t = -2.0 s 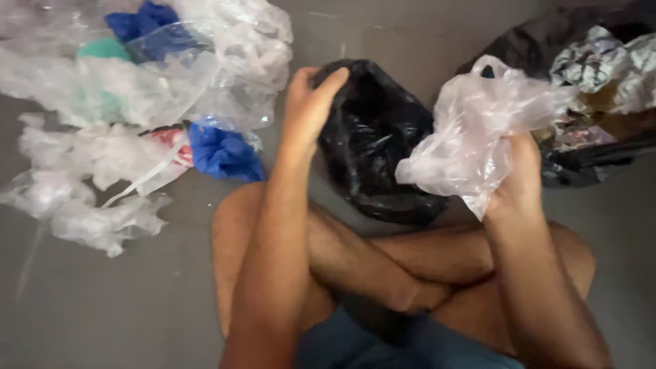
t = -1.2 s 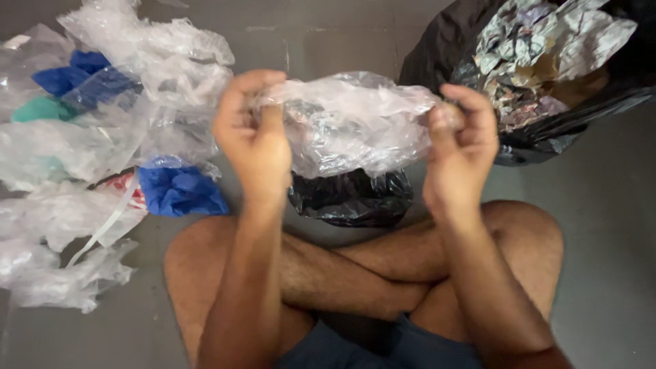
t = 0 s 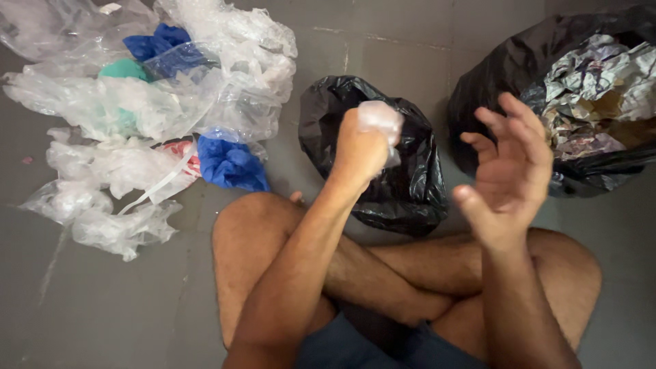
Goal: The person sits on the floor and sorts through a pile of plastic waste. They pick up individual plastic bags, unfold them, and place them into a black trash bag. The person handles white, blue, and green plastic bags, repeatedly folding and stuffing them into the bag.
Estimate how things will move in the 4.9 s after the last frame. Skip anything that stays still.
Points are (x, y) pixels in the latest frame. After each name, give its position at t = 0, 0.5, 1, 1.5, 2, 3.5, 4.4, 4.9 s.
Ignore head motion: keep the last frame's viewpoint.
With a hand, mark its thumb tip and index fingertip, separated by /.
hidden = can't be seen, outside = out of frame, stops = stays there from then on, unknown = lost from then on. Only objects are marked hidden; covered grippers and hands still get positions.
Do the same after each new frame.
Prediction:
translucent white plastic bag: (379, 125) (435, 163) (439, 159) (421, 135) (429, 134) (410, 133) (407, 155) (384, 156)
left hand: (394, 133)/(403, 136) (433, 164)/(449, 136) (434, 151)/(430, 138) (351, 91)/(345, 84) (396, 116)/(387, 122) (378, 117)/(414, 118) (338, 132)/(324, 129) (353, 141)/(325, 112)
right hand: (447, 191)/(506, 128) (439, 170)/(440, 149) (462, 160)/(485, 162) (508, 138)/(513, 136) (483, 143)/(472, 154) (405, 197)/(451, 143) (409, 150)/(409, 149) (391, 175)/(375, 162)

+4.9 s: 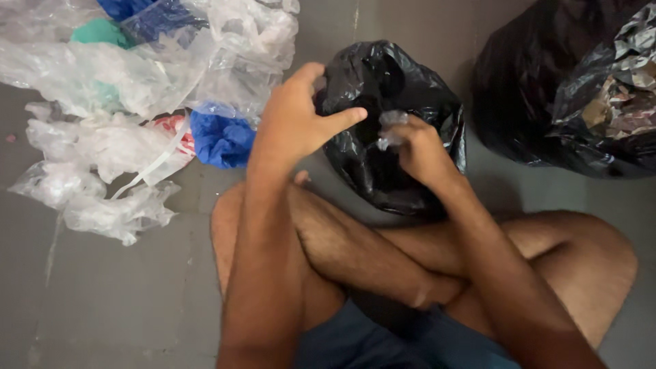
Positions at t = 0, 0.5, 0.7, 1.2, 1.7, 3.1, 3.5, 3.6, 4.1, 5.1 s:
translucent white plastic bag: (393, 129) (390, 146) (393, 147) (401, 146) (419, 153) stops
blue plastic bag: (221, 139) (221, 139) (221, 139) (243, 147) (221, 108) (408, 69) (489, 146) (500, 183) (462, 108) (551, 213)
small black trash bag: (390, 125) (374, 125) stops
left hand: (356, 111)/(325, 77) (244, 132)/(217, 128) (260, 134)/(227, 137) (247, 124)/(211, 130) (184, 96)/(171, 87) (180, 28)/(165, 27) (417, 123)/(367, 3) (423, 137)/(430, 52) (197, 62)/(226, 60) (565, 345)/(551, 355)
right hand: (398, 147)/(381, 132) (388, 149)/(384, 137) (390, 153)/(385, 144) (391, 152)/(389, 143) (395, 154)/(392, 145) (598, 145)/(620, 123) (547, 210)/(544, 210) (538, 249)/(536, 242) (595, 134)/(627, 137) (471, 171)/(472, 155)

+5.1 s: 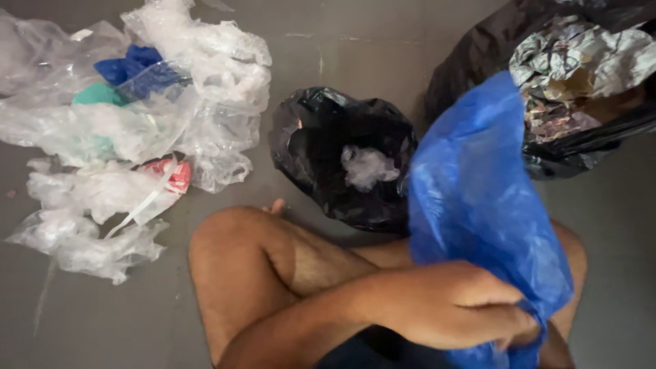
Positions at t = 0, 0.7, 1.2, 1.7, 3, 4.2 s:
blue plastic bag: (484, 210) (407, 180) (412, 207) (403, 142) (385, 174) (342, 138)
left hand: (523, 333)/(518, 348) (217, 111)/(225, 109) (360, 148)/(345, 99) (240, 96)/(237, 93) (376, 148)/(363, 131) (358, 149)/(372, 121)
right hand: (430, 182)/(429, 169) (504, 142)/(505, 124) (440, 183)/(432, 165) (545, 124)/(575, 99) (377, 236)/(417, 129) (403, 202)/(461, 104)

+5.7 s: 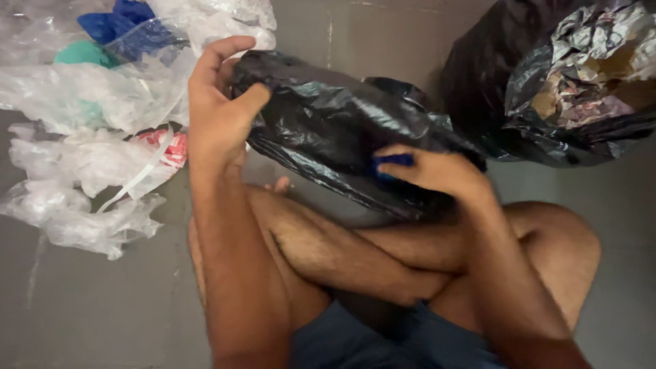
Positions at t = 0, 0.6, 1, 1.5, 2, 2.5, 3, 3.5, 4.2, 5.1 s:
blue plastic bag: (392, 164) (379, 153) (374, 170) (376, 173) (376, 175) (396, 172) stops
translucent white plastic bag: (94, 96) (94, 96) (94, 96) (94, 96) (94, 96) (94, 96) (82, 98) (106, 13) (412, 109) (428, 94)
small black trash bag: (348, 133) (353, 120) (333, 132) (334, 123) (334, 151) stops
left hand: (265, 89)/(252, 45) (269, 91)/(260, 57) (222, 77)/(192, 48) (268, 84)/(244, 45) (124, 68)/(144, 65) (104, 69)/(103, 59) (121, 60)/(121, 77) (121, 55)/(83, 33) (329, 88)/(312, 54) (340, 84)/(335, 71)
right hand: (383, 172)/(380, 157) (364, 167)/(363, 146) (381, 192)/(365, 162) (364, 158)/(368, 139) (388, 183)/(379, 158) (395, 143)/(401, 113) (394, 155)/(391, 146) (391, 160)/(387, 148) (441, 127)/(462, 109) (510, 109)/(500, 114)

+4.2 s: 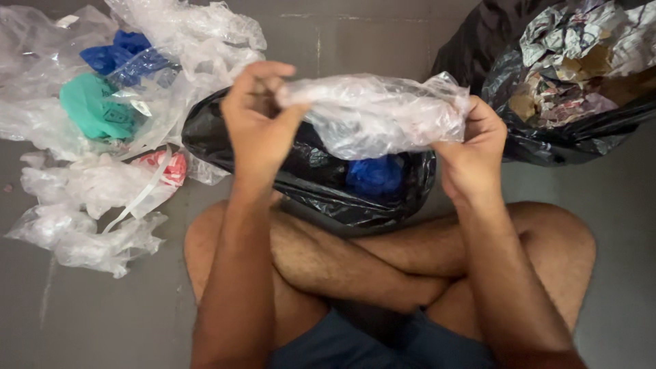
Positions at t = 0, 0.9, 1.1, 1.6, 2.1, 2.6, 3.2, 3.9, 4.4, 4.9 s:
translucent white plastic bag: (374, 113) (389, 98) (379, 98) (403, 152) (397, 149) (417, 140) (416, 143) (378, 139) (350, 183) (376, 164)
small black trash bag: (323, 169) (323, 169) (323, 169) (323, 169) (323, 169) (323, 169) (323, 169) (323, 169) (323, 169) (324, 152)
left hand: (310, 100)/(290, 70) (316, 95)/(311, 84) (258, 85)/(257, 76) (392, 149)/(399, 105) (354, 146)/(370, 122) (378, 149)/(395, 115) (408, 167)/(421, 139) (371, 150)/(383, 126) (271, 127)/(232, 74) (235, 82)/(239, 68)
right hand: (421, 130)/(438, 111) (484, 107)/(476, 113) (509, 97)/(499, 103) (471, 150)/(460, 150) (405, 163)/(425, 118) (410, 148)/(421, 130) (415, 135)/(407, 109) (386, 170)/(384, 126) (371, 191)/(357, 186) (395, 177)/(383, 162)

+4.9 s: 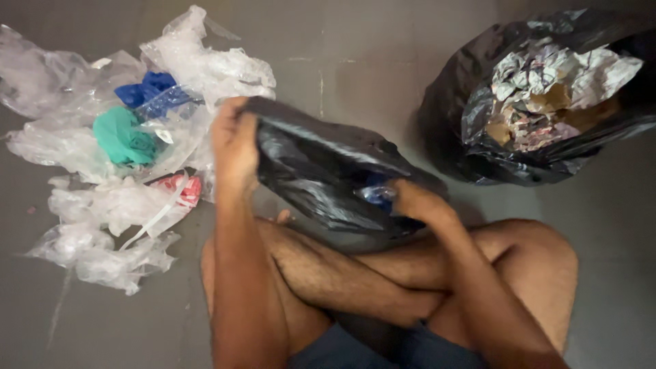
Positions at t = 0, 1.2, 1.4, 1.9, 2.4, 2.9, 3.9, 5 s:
translucent white plastic bag: (377, 193) (377, 175) (377, 175) (377, 175) (377, 175) (377, 175) (381, 149) (385, 156)
small black trash bag: (338, 172) (367, 179) (369, 178) (370, 183) (367, 186) (364, 183) (358, 162) (346, 166)
large black trash bag of paper waste: (538, 97) (552, 104) (540, 95) (499, 74) (498, 70) (491, 73) (479, 70) (479, 70)
left hand: (256, 118)/(260, 107) (302, 116)/(311, 107) (301, 115)/(308, 106) (305, 115)/(314, 111) (303, 118)/(312, 112) (298, 113)/(308, 109) (312, 129)/(300, 91) (233, 143)/(208, 137)
right hand: (395, 206)/(383, 192) (558, 134)/(595, 151) (535, 128)/(560, 123) (496, 90)/(505, 85) (534, 95)/(542, 104) (586, 93)/(584, 96) (361, 184)/(373, 152) (396, 195)/(396, 200)

